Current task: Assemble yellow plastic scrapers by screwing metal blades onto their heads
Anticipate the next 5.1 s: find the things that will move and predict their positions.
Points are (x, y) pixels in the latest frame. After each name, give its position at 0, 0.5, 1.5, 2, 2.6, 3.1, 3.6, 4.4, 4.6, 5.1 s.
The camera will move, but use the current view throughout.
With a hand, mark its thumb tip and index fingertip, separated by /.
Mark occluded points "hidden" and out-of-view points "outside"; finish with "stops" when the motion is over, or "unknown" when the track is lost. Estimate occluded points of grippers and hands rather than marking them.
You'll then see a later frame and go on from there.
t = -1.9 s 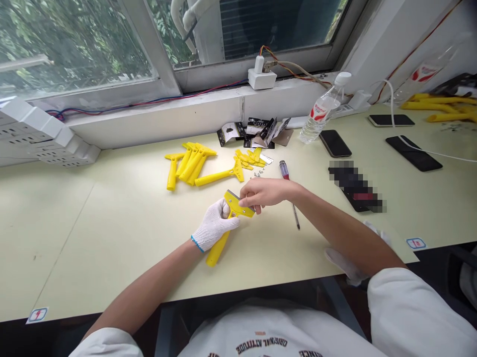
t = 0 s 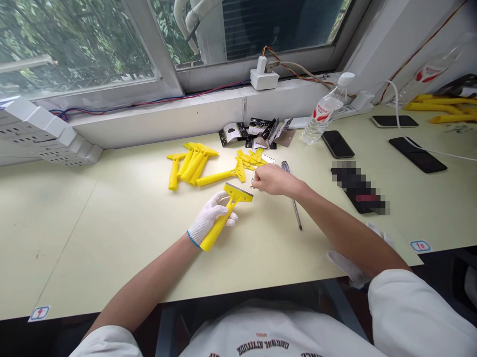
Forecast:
red and purple handled screwdriver: (291, 191) (291, 191) (291, 191) (291, 191) (291, 191) (291, 191) (292, 184) (266, 158) stops
small metal screw: (252, 183) (238, 188) (237, 196) (239, 198) (241, 199) (236, 195) stops
left hand: (229, 211)/(233, 194) (232, 215)/(238, 198) (234, 216)/(236, 201) (238, 215)/(237, 202) (239, 215)/(239, 202) (234, 214)/(237, 200) stops
right hand: (258, 184)/(265, 184) (246, 187)/(239, 190) (243, 196)/(238, 201) (244, 199)/(244, 195) (246, 198)/(244, 194) (247, 183)/(259, 179) (279, 173)/(285, 174) (267, 144)/(277, 139) (267, 142)/(276, 137) (266, 149)/(273, 141)

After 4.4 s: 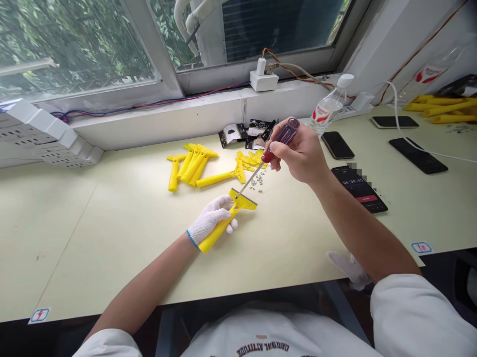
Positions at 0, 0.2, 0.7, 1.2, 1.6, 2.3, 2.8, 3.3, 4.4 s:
red and purple handled screwdriver: (265, 161) (266, 160) (266, 162) (262, 176) (261, 184) (265, 183) stops
right hand: (266, 146)/(275, 141) (265, 145)/(275, 139) (265, 151)/(272, 143) (256, 178)/(264, 157) (273, 177)/(262, 178) (267, 175)/(274, 174) (267, 175)/(274, 172) (271, 180)/(271, 177) (267, 172)/(279, 172)

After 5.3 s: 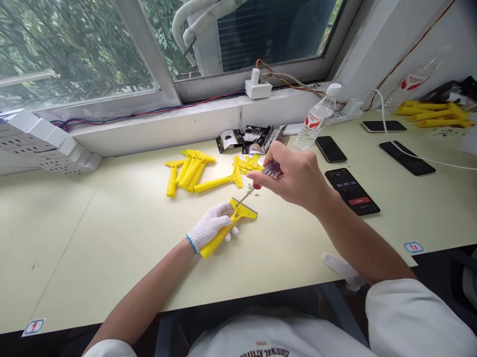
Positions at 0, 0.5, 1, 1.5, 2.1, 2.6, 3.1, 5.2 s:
yellow plastic scraper: (225, 229) (225, 230) (226, 229) (228, 233) (235, 223) (215, 223) (169, 212) (167, 212)
yellow plastic scraper: (220, 181) (220, 181) (220, 181) (220, 181) (220, 181) (220, 181) (220, 181) (225, 221)
red and purple handled screwdriver: (256, 186) (260, 187) (255, 191) hidden (286, 190) (292, 195) (288, 198) (288, 198)
left hand: (234, 222)/(242, 207) (234, 224)/(243, 208) (235, 224)/(244, 209) (237, 227)/(243, 211) (237, 232)/(252, 229) (211, 224)/(221, 218) (164, 215)/(174, 212) (234, 209)/(233, 199)
right hand: (252, 175)/(266, 169) (259, 176)/(270, 177) (260, 192)/(260, 182) (272, 149)/(278, 152) (276, 174)/(280, 168) (272, 168)/(277, 167) (272, 168)/(276, 167) (279, 159)/(280, 163)

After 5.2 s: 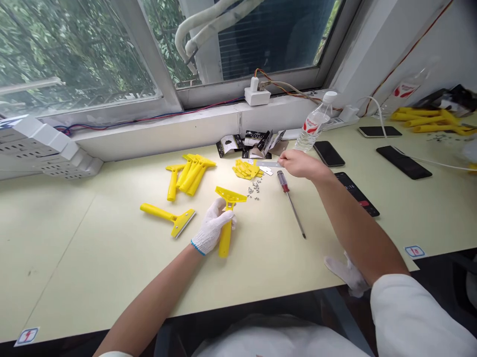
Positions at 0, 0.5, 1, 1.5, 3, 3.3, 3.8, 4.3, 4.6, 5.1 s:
yellow plastic scraper: (227, 224) (224, 225) (224, 231) (224, 233) (226, 233) (226, 233) (226, 233) (226, 239) stops
metal scraper blade: (268, 164) (229, 193) (234, 199) (236, 202) (237, 205) (237, 204) (237, 204) (245, 214) hidden hidden
yellow plastic clamp plate: hidden hidden hidden hidden hidden (256, 171) (243, 175) (249, 210) (244, 217) (244, 220)
left hand: (235, 213)/(235, 203) (232, 208)/(232, 196) (236, 213)/(235, 203) (237, 215)/(237, 206) (236, 216)/(239, 207) (237, 215)/(239, 208) (236, 216)/(239, 208) (240, 226)/(245, 217) (241, 227)/(246, 219) (241, 221)/(240, 225)
right hand: (279, 163)/(280, 168) (242, 195)/(244, 198) (249, 210)/(250, 207) (249, 212)/(252, 209) (255, 173)/(261, 171) (261, 174)/(262, 173) (248, 168)/(249, 167) (237, 197)/(237, 194) (234, 205)/(237, 202) (230, 207)/(232, 203)

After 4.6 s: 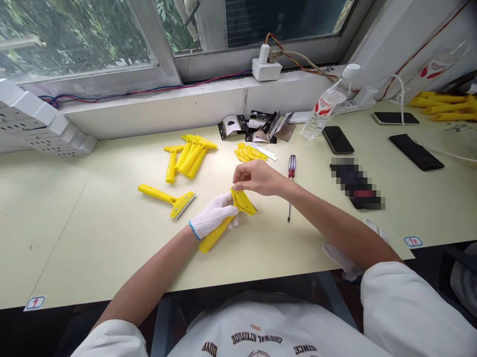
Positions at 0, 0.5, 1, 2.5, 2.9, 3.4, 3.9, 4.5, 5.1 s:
yellow plastic scraper: (225, 223) (224, 225) (223, 225) (226, 231) (224, 234) (229, 219) (229, 214) (224, 212) (223, 212)
yellow plastic clamp plate: (244, 201) (244, 204) (241, 202) (246, 209) (247, 217) hidden hidden hidden hidden
left hand: (241, 211)/(246, 204) (241, 205)/(239, 210) (242, 206)/(242, 208) (244, 213)/(246, 217) (247, 220)/(246, 227) (236, 221)/(239, 201) (231, 217)/(243, 193) (230, 205)/(238, 198) (229, 201)/(234, 192)
right hand: (234, 188)/(237, 186) (230, 191)/(232, 187) (263, 168)/(264, 169) (245, 202)/(246, 203) (245, 209)/(241, 203) (248, 203)/(246, 198) (250, 175)/(254, 178) (258, 185)/(258, 182) (256, 180)/(255, 182)

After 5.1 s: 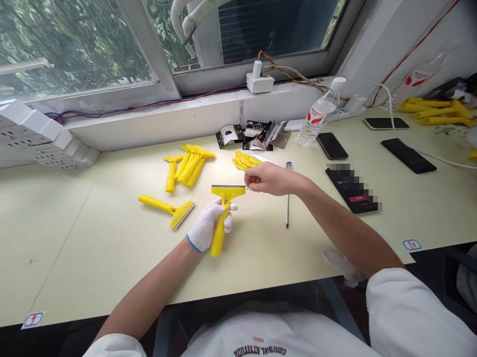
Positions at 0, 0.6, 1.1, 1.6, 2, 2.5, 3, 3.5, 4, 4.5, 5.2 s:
yellow plastic scraper: (222, 220) (221, 217) (222, 218) (223, 221) (221, 226) (221, 229) (217, 228) (219, 232) (223, 235) (223, 235) (217, 227)
yellow plastic clamp plate: hidden hidden hidden (230, 195) (227, 199) (227, 201) (225, 203) (242, 243) (249, 252) (250, 252) hidden
left hand: (227, 209)/(232, 200) (225, 207)/(227, 201) (226, 209)/(231, 200) (229, 210)/(235, 202) (228, 204)/(236, 218) (230, 206)/(230, 222) (228, 211)/(232, 220) (236, 229)/(245, 226) (241, 235)/(250, 236) (240, 235)/(248, 238) (234, 229)/(245, 219)
right hand: (253, 187)/(252, 190) (271, 192)/(266, 192) (247, 182)/(244, 183) (239, 192)/(240, 190) (236, 197)/(238, 195) (251, 196)/(255, 195) (258, 202)/(259, 204) (250, 231)/(251, 228) (261, 245)/(254, 230) (254, 243)/(251, 232) (263, 186)/(265, 184)

